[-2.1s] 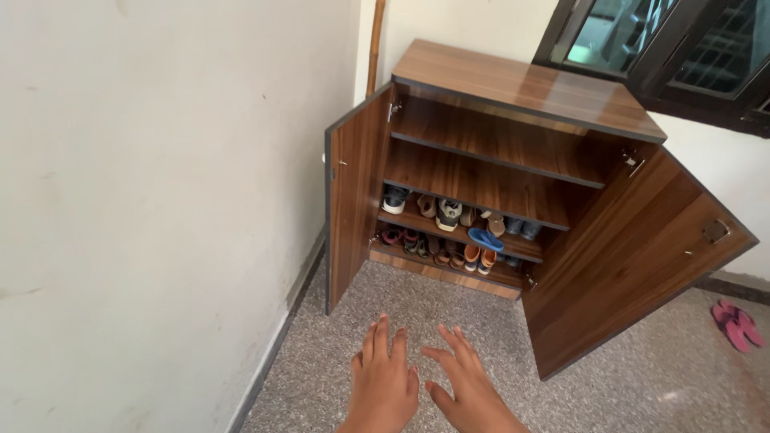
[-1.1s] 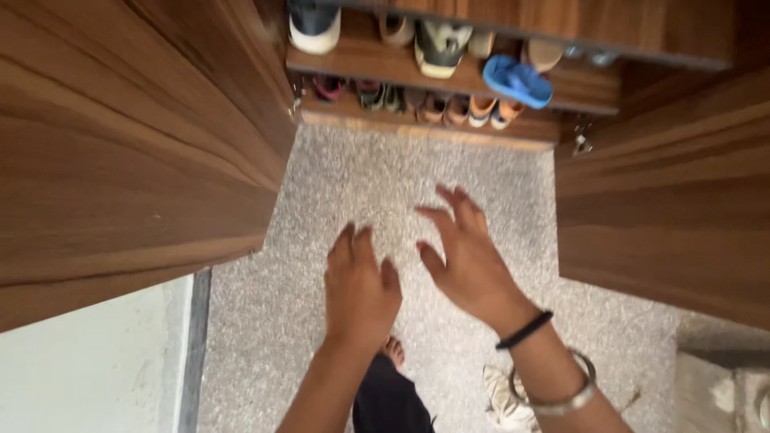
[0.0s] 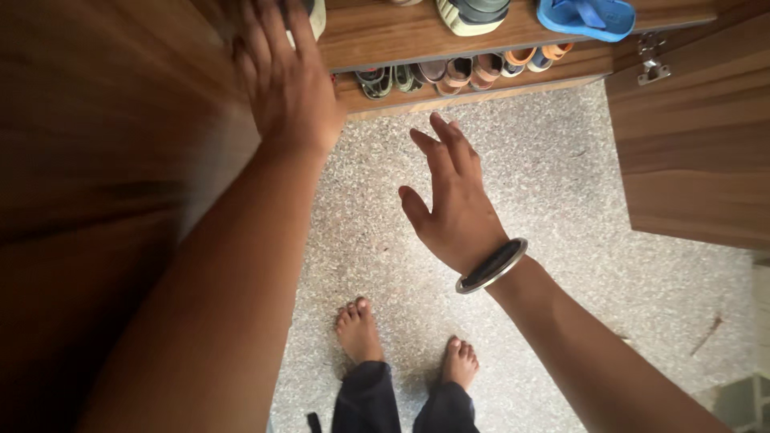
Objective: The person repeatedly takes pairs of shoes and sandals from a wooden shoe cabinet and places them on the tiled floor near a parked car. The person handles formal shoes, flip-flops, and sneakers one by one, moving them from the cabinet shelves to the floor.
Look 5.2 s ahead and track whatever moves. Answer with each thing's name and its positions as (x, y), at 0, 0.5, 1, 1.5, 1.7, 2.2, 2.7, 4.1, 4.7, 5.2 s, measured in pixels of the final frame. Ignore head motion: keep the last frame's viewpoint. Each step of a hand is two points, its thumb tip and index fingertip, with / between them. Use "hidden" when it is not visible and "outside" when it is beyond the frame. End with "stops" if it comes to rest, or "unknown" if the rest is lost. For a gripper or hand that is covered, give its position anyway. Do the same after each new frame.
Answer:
black and beige lace-up sneaker: (308, 14) (300, 8) (306, 51) hidden hidden hidden hidden hidden hidden hidden
left hand: (326, 82)/outside (301, 69)/outside (325, 144)/(326, 103) (417, 328)/(384, 291) unknown
right hand: (402, 192)/(414, 129) (409, 193)/(423, 137) (427, 192)/(438, 143) (523, 371)/(511, 262) unknown

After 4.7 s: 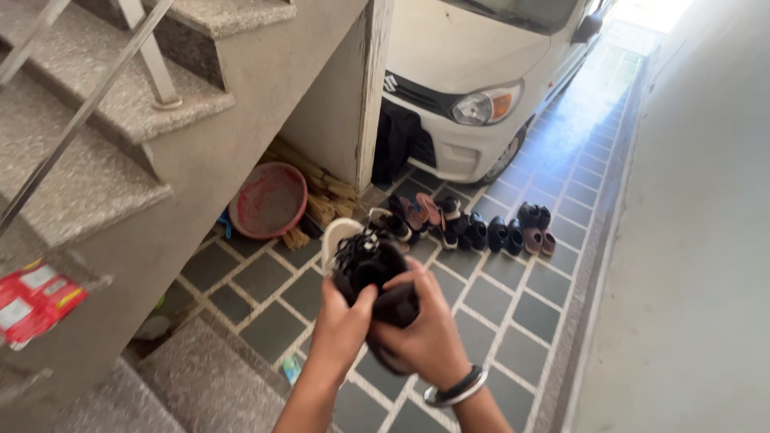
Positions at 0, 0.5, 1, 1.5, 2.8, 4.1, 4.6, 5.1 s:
black and beige lace-up sneaker: (372, 279) (392, 193) (395, 129) (400, 136) (400, 193) (394, 185) (397, 160) hidden
left hand: (369, 283)/(345, 270) (388, 202)/(371, 193) (395, 135)/(380, 135) (394, 142)/(389, 143) (394, 200)/(394, 191) (392, 196)/(392, 190) (395, 170)/(393, 166) (374, 125)/(364, 119)
right hand: (373, 322)/(391, 282) (392, 217)/(406, 193) (397, 135)/(404, 120) (411, 124)/(415, 127) (402, 209)/(407, 206) (405, 199)/(405, 197) (408, 173)/(407, 170) (400, 128)/(397, 126)

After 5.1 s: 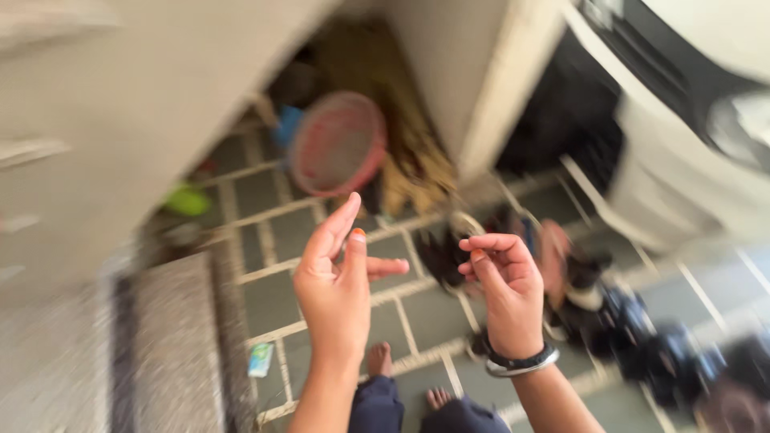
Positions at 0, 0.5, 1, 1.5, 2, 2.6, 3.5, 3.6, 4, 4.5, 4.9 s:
left hand: (355, 232)/(352, 198) outside unknown

